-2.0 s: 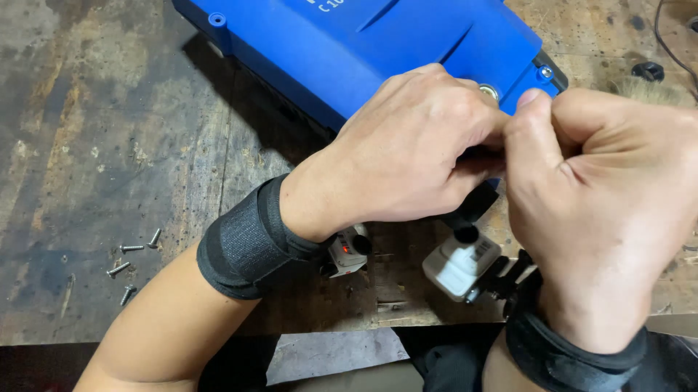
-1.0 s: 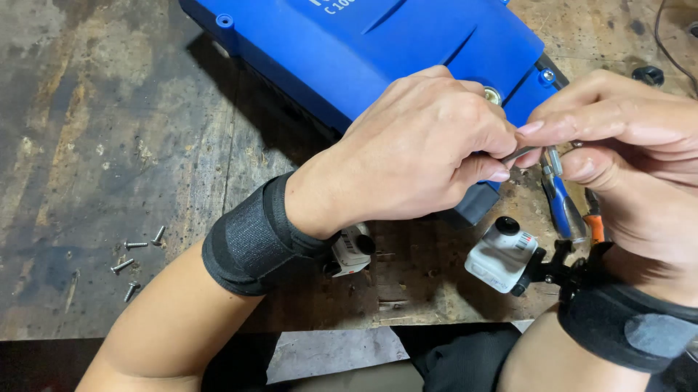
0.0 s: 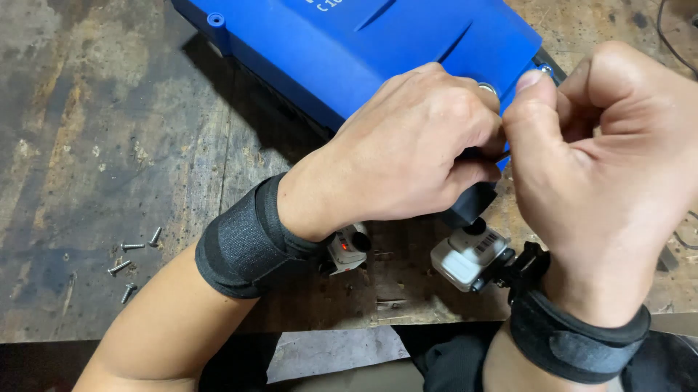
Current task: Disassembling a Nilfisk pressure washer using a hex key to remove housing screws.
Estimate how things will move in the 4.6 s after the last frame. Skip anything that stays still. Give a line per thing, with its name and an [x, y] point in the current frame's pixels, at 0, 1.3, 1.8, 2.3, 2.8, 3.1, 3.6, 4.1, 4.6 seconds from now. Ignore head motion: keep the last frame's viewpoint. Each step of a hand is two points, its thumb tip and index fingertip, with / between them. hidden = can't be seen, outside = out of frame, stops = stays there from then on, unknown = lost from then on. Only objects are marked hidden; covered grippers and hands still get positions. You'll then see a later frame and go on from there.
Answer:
L-shaped metal hex key: [502, 157] [534, 140] [554, 139] [506, 149] [520, 153] [518, 146] [510, 145] [524, 145] [525, 147]
left hand: [488, 179]/[483, 156] [486, 183]/[481, 165] [483, 179]/[477, 154] [484, 167]/[476, 155] [476, 164]/[474, 154] [480, 162]/[479, 155] [496, 166]/[478, 146] [485, 171]/[484, 157] [482, 166]/[491, 153]
right hand: [543, 109]/[559, 155] [532, 140]/[556, 123] [511, 113]/[528, 125] [517, 121]/[552, 159] [535, 117]/[543, 169] [541, 112]/[541, 157] [520, 121]/[533, 148] [537, 150]/[542, 141] [530, 167]/[531, 142]

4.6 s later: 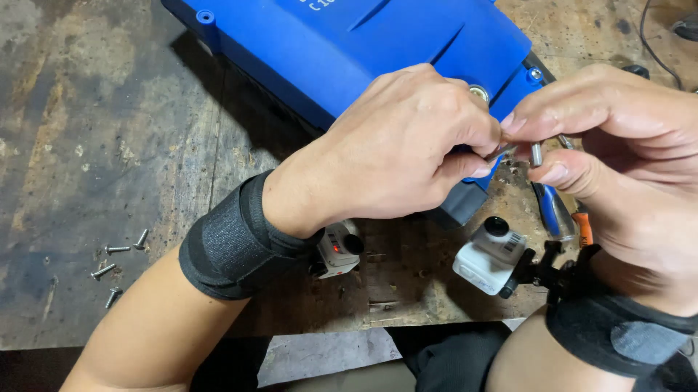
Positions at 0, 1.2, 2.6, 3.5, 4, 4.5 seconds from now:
L-shaped metal hex key: [521, 146] [524, 152] hidden [504, 149] [494, 144] [515, 134]
left hand: [477, 165]/[487, 151] [475, 171]/[468, 162] [475, 171]/[477, 156] [473, 171]/[461, 165] [470, 168]/[465, 160] [471, 161]/[471, 157]
right hand: [525, 166]/[527, 141] [537, 144]/[519, 101] [498, 123]/[526, 143] [516, 131]/[550, 164] [512, 107]/[548, 178] [533, 155]/[537, 126]

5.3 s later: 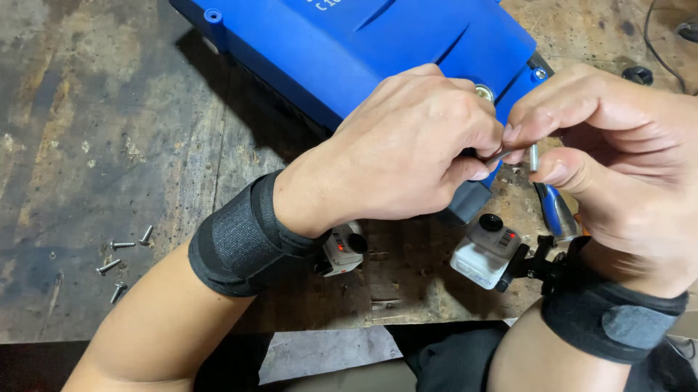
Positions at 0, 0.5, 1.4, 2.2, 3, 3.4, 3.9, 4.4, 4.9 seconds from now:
blue Nilfisk pressure washer: [358, 46] [358, 46] [358, 46] [358, 46] [358, 46] [358, 46] [353, 31] [339, 37] [353, 26]
L-shaped metal hex key: [517, 149] [521, 145] [527, 138] [528, 158] [538, 120] [543, 99] [612, 147] [623, 142] [534, 128]
silver housing screw: hidden hidden [476, 176] hidden hidden [484, 161] stops
left hand: [481, 170]/[492, 161] [476, 167]/[471, 159] [489, 167]/[479, 164] [494, 178]/[482, 178] [478, 175]/[479, 160] [479, 124]/[476, 110] outside outside [297, 11]/outside
right hand: [522, 161]/[523, 143] [499, 117]/[529, 124] [534, 135]/[525, 92] [531, 154]/[537, 125] [511, 135]/[535, 137] [591, 78]/[615, 105] [659, 104]/[685, 138] [675, 94]/[692, 129] [565, 85]/[570, 104]

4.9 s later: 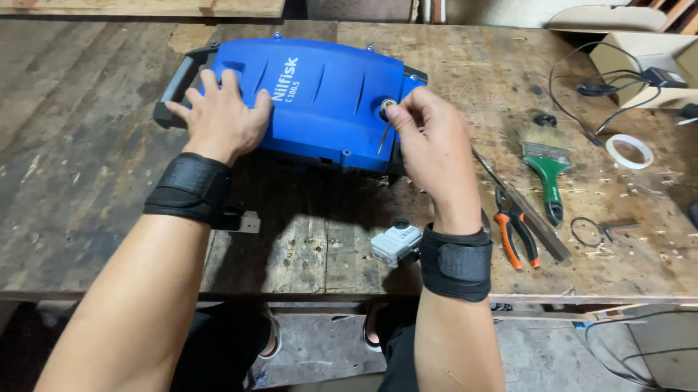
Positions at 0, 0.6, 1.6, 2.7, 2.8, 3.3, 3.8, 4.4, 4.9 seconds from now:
blue Nilfisk pressure washer: [300, 100] [301, 100] [280, 129] [295, 119] stops
L-shaped metal hex key: [385, 136] [386, 148] hidden [411, 140] [420, 140] hidden hidden [408, 128] [400, 130]
left hand: [263, 94]/[223, 75] [271, 95]/[232, 77] [221, 130]/[214, 122] [146, 221]/[151, 210] [150, 219]/[153, 212] [170, 230]/[162, 221] [142, 237]/[130, 233] [324, 155]/[319, 153] [371, 163]/[367, 162]
right hand: [390, 110]/[402, 121] [392, 121]/[402, 124] [425, 127]/[431, 136] [418, 115]/[422, 124] [429, 110]/[433, 120] [429, 107]/[439, 116] [419, 99]/[428, 108] [416, 103]/[421, 121] [413, 98]/[415, 118]

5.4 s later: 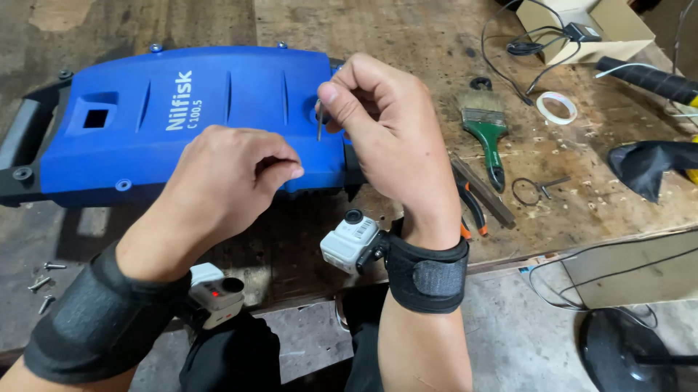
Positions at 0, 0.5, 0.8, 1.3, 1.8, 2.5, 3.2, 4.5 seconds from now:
L-shaped metal hex key: [321, 120] [320, 123] [319, 126] [303, 142] [304, 142] [301, 138] [301, 129] [308, 137]
left hand: [299, 167]/[295, 163] [300, 177]/[305, 160] [304, 175]/[309, 156] [307, 174]/[301, 161] [308, 175]/[304, 162] [306, 166]/[301, 156] [307, 164]/[302, 158] [309, 168]/[304, 150]
right hand: [322, 88]/[331, 108] [327, 95]/[329, 109] [326, 93]/[331, 111] [310, 120]/[314, 131] [313, 119]/[314, 129] [310, 121]/[315, 126] [301, 108]/[315, 116] [307, 150]/[297, 131]

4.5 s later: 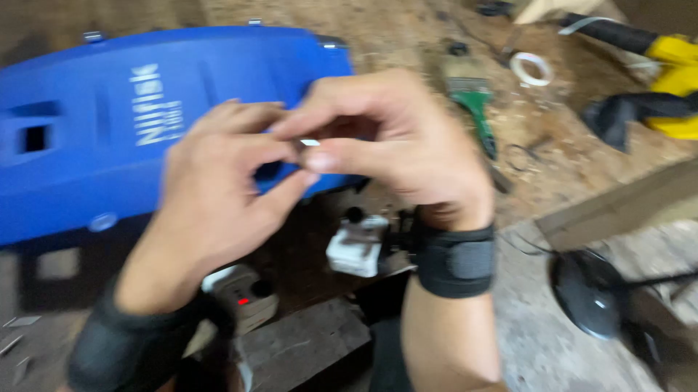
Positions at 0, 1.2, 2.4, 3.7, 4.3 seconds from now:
L-shaped metal hex key: [308, 145] [311, 128] [311, 132] [309, 139] [307, 137]
left hand: [305, 175]/[295, 154] [312, 168]/[302, 161] [315, 162]/[299, 152] [319, 160]/[314, 153] [316, 182]/[307, 163]
right hand: [310, 162]/[292, 139] [317, 99]/[303, 94] [285, 101]/[350, 120] [300, 116]/[296, 91] [308, 123]/[326, 106]

